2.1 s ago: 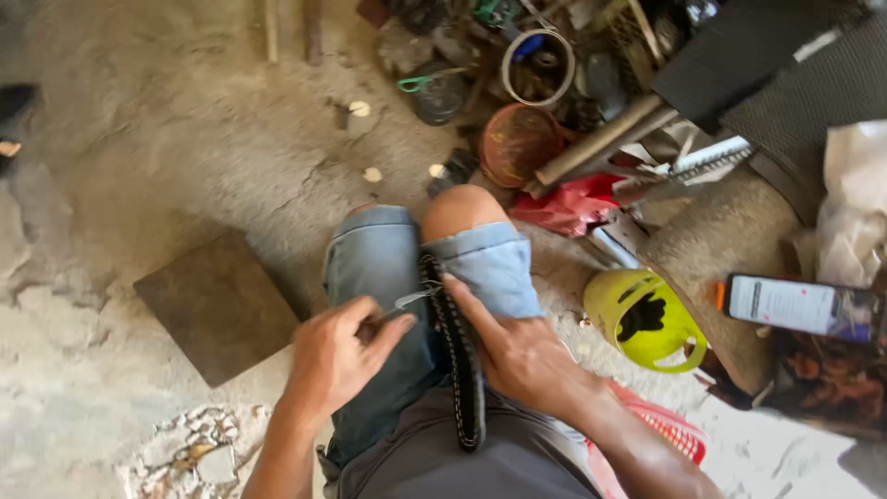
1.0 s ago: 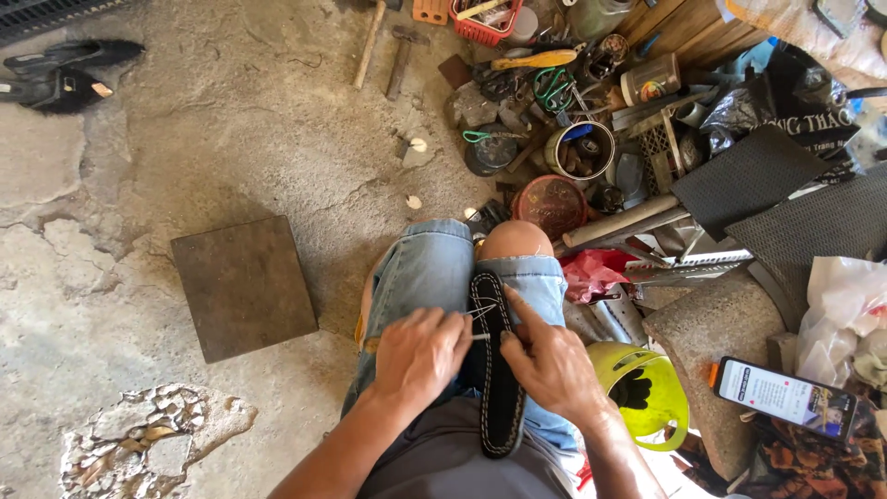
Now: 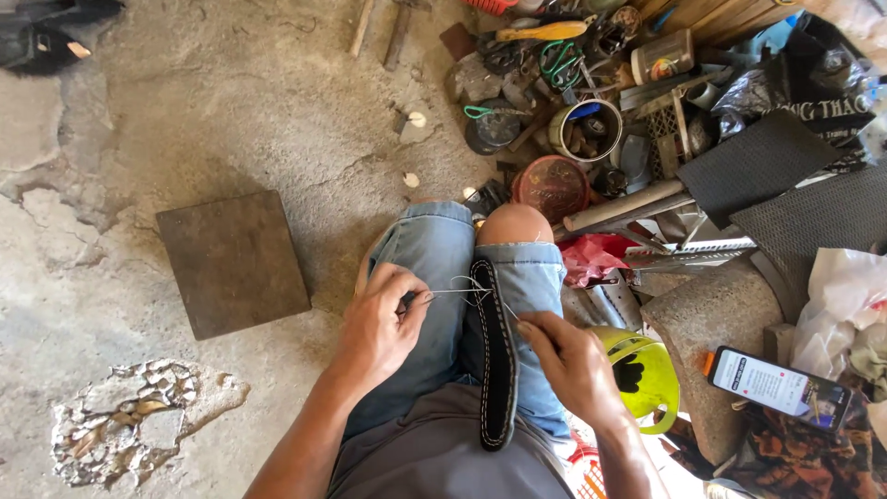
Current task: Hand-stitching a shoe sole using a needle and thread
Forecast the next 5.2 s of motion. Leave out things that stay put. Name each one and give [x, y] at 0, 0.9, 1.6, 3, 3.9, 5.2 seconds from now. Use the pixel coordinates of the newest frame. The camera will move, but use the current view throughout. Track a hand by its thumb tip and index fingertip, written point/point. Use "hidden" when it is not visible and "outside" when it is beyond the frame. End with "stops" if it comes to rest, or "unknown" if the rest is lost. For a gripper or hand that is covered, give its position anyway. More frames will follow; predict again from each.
black shoe sole with white stitching: [496, 353] [503, 351] [506, 349] [538, 300] [584, 301] [550, 319]
stitching awl with wooden handle: [410, 295] [476, 312] [481, 308] [478, 298] [442, 294] [484, 285]
white thread: [474, 290] [490, 290] [529, 305] [491, 268] [474, 251] [522, 266]
left hand: [428, 296]/[423, 299] [479, 298]/[475, 300] [481, 304]/[486, 298] [491, 302]/[495, 273] [432, 310]/[444, 281] [465, 306]/[497, 278]
right hand: [525, 330]/[517, 325] [524, 319]/[532, 318] [604, 301]/[597, 323] [607, 334]/[557, 263] [584, 292]/[568, 298] [530, 317]/[540, 296]

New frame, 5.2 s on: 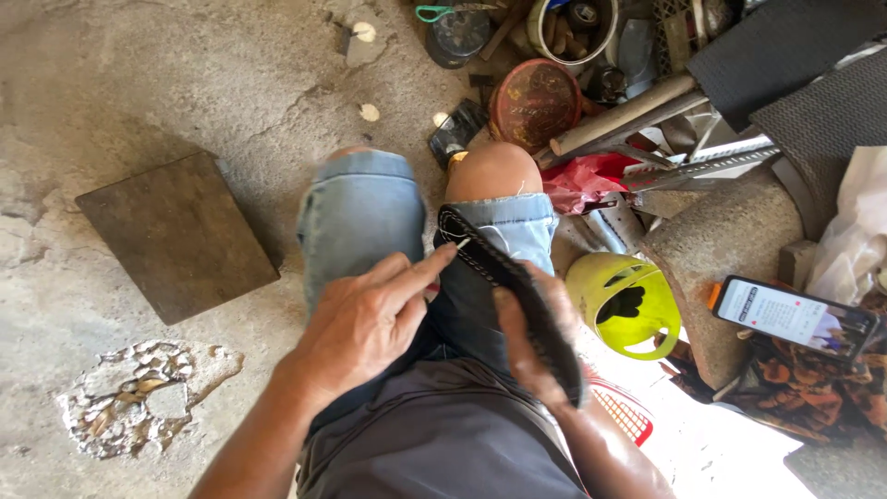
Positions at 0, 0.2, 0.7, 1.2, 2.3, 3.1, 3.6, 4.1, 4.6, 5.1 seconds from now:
black shoe sole with white stitching: [521, 294] [494, 303] [490, 290] [427, 337] [427, 337] [442, 288] [452, 260] [454, 350] [449, 336] [449, 327]
stitching awl with wooden handle: [441, 259] [422, 257] [419, 243] [399, 264] [424, 250] [426, 251] [384, 268] [338, 286] [426, 290] [428, 341]
white thread: [492, 233] [492, 233] [492, 233] [478, 252] [474, 234] [467, 232] [439, 246] [404, 263] [439, 255] [437, 269]
left hand: [421, 287]/[457, 248] [402, 274]/[437, 249] [416, 254]/[451, 236] [374, 284]/[403, 266] [420, 254]/[432, 252] [430, 255]/[432, 255] [463, 247]/[442, 241] [394, 286]/[339, 298] [441, 270]/[432, 261] [446, 305]/[423, 331]
right hand: [503, 285]/[513, 258] [476, 291]/[480, 256] [469, 296]/[471, 255] [560, 251]/[551, 241] [511, 234]/[506, 228] [477, 241]/[469, 221] [486, 232]/[467, 197] [486, 286]/[458, 241] [463, 327]/[471, 264] [469, 300]/[469, 260]

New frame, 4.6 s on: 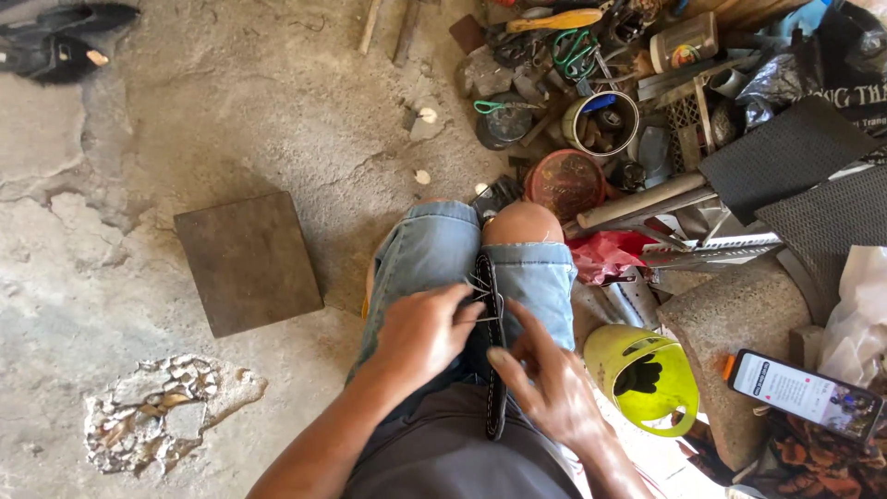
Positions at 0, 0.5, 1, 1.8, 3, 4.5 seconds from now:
black shoe sole with white stitching: [493, 344] [488, 345] [495, 350] [497, 345] [497, 345] [585, 306]
stitching awl with wooden handle: [463, 322] [464, 363] [476, 313] [464, 338] [486, 336] [510, 290]
white thread: [478, 291] [479, 299] [482, 281] [527, 308] [486, 295] [520, 278]
left hand: [478, 305]/[470, 298] [482, 333]/[459, 355] [478, 301]/[475, 303] [476, 319]/[474, 276] [491, 327]/[497, 301] [488, 322]/[510, 295]
right hand: [495, 354]/[504, 303] [500, 334]/[501, 302] [509, 337]/[505, 343] [551, 329]/[567, 305] [517, 433]/[537, 380] [572, 302]/[554, 330]

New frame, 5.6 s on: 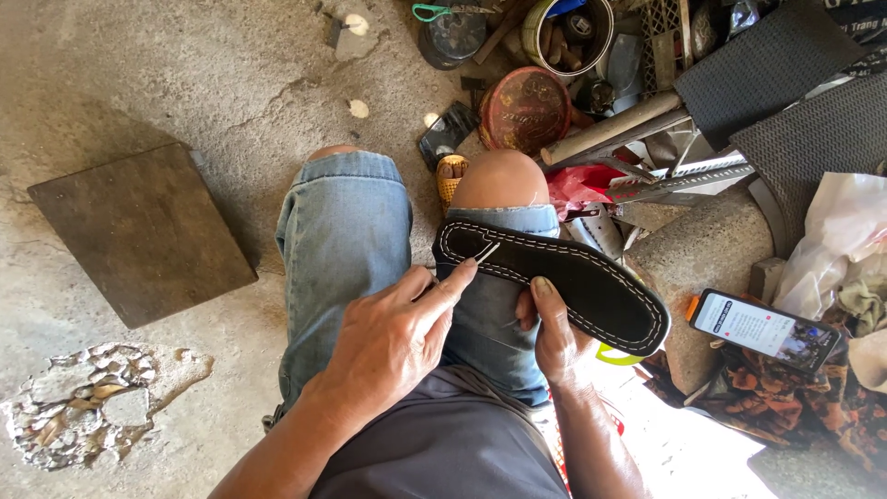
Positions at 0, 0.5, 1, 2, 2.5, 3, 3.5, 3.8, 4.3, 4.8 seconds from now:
black shoe sole with white stitching: [554, 277] [529, 298] [466, 324] [450, 321] stops
stitching awl with wooden handle: [477, 261] [462, 264] [418, 263] [423, 263] [426, 270] [418, 285] [420, 284] [377, 304] [376, 314] [414, 301]
white thread: [484, 249] [472, 251] [489, 256] [502, 261] [463, 272] [458, 286] [453, 286] [429, 282] [436, 285] [428, 280]
left hand: [447, 298]/[480, 262] [433, 305]/[467, 257] [409, 284]/[442, 249] [409, 288]/[436, 264] [404, 287]/[426, 276] [431, 289]/[415, 299] [442, 285]/[410, 303] [426, 309]/[370, 321] [387, 318]/[363, 347] [405, 301]/[415, 253]
right hand: [538, 276]/[513, 312] [512, 306]/[530, 289] [438, 375]/[475, 275] [528, 279]/[543, 268] [470, 295]/[473, 267] [470, 308]/[468, 305] [463, 305]/[460, 284] [471, 299]/[467, 280] [492, 346]/[478, 339] [468, 416]/[484, 387]

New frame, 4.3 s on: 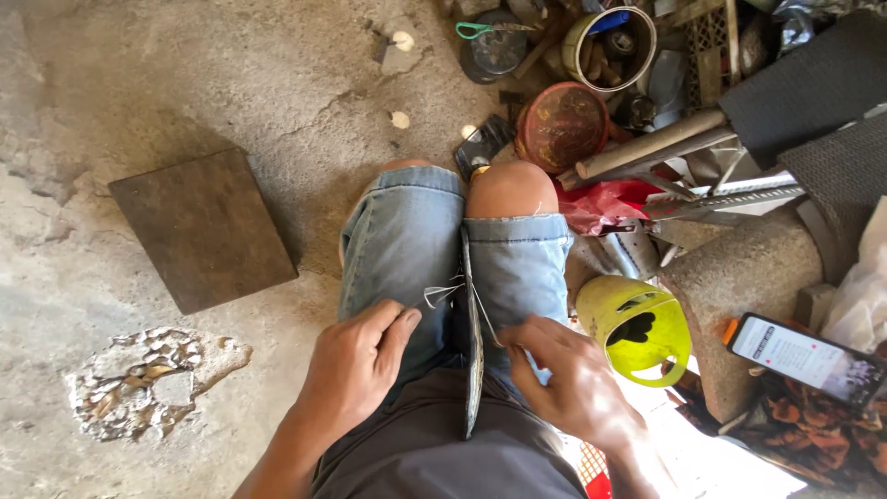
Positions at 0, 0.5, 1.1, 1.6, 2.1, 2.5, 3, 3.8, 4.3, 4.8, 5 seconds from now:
black shoe sole with white stitching: [473, 330] [473, 330] [484, 331] [497, 324] [497, 324] [508, 325] [501, 305] [489, 316] [514, 307] [526, 295] [541, 283]
stitching awl with wooden handle: [405, 315] [441, 305] [449, 323] [469, 315] [466, 298] [481, 288] [457, 316] [439, 310] [473, 315] [482, 315] [463, 309]
white thread: [463, 290] [455, 285] [463, 295] [465, 275] [469, 278] [481, 263] [469, 271] [465, 284] [489, 285] [492, 268] [495, 276]
left hand: [415, 319]/[391, 344] [432, 304]/[445, 259] [437, 322]/[440, 317] [466, 290]/[460, 300] [464, 278]/[449, 304] [483, 289]/[477, 287] [473, 309]/[483, 307] [466, 307]/[477, 300] [485, 311]/[495, 296] [470, 308]/[489, 292] [472, 310]/[485, 296]
right hand: [514, 353]/[501, 346] [487, 417]/[505, 392] [501, 380]/[509, 316] [526, 362]/[522, 305] [523, 353]/[512, 304] [544, 350]/[525, 308] [529, 324]/[523, 304] [499, 281]/[502, 277] [524, 392]/[542, 301] [575, 352]/[585, 376] [624, 334]/[614, 342]

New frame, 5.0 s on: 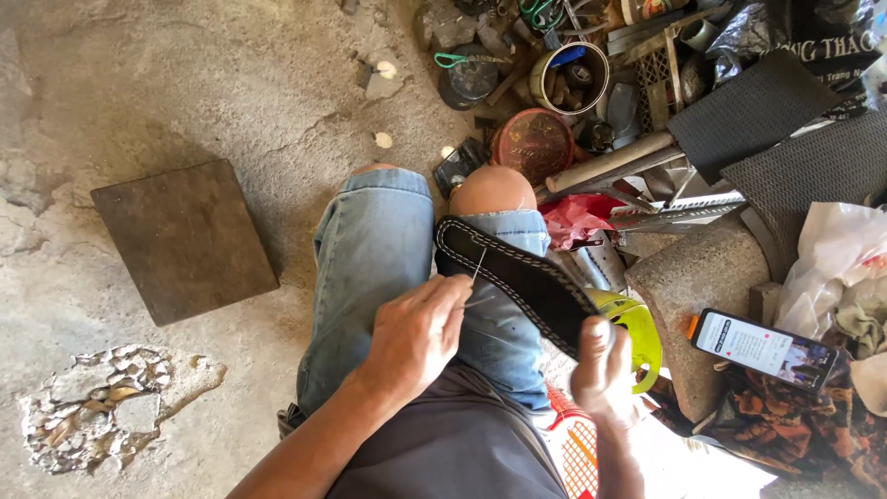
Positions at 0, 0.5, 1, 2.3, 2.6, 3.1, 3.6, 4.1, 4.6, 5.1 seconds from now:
black shoe sole with white stitching: [521, 283] [538, 280] [539, 283] [495, 295] [497, 300] [459, 312] [459, 312] [464, 310] [447, 312] [494, 291]
stitching awl with wooden handle: [449, 297] [476, 277] [487, 273] [443, 258] [447, 254] [425, 259] [435, 256] [424, 259] [379, 285] [439, 285]
white thread: [478, 263] [482, 262] [486, 260] [483, 248] [483, 248] [497, 272] [477, 270] [458, 255] [458, 262] [451, 261]
left hand: [458, 298]/[469, 283] [453, 313]/[475, 279] [466, 305]/[489, 278] [424, 283]/[464, 249] [436, 276]/[468, 245] [410, 267]/[421, 274] [441, 262]/[441, 264] [444, 271]/[407, 272] [426, 312]/[372, 303] [475, 292]/[438, 278]
right hand: [600, 323]/[591, 337] [619, 298]/[594, 344] [599, 302]/[593, 324] [491, 308]/[498, 279] [488, 305]/[485, 282] [539, 273]/[559, 266] [503, 307]/[490, 311] [469, 276]/[469, 246] [516, 329]/[530, 346] [526, 358]/[531, 282]

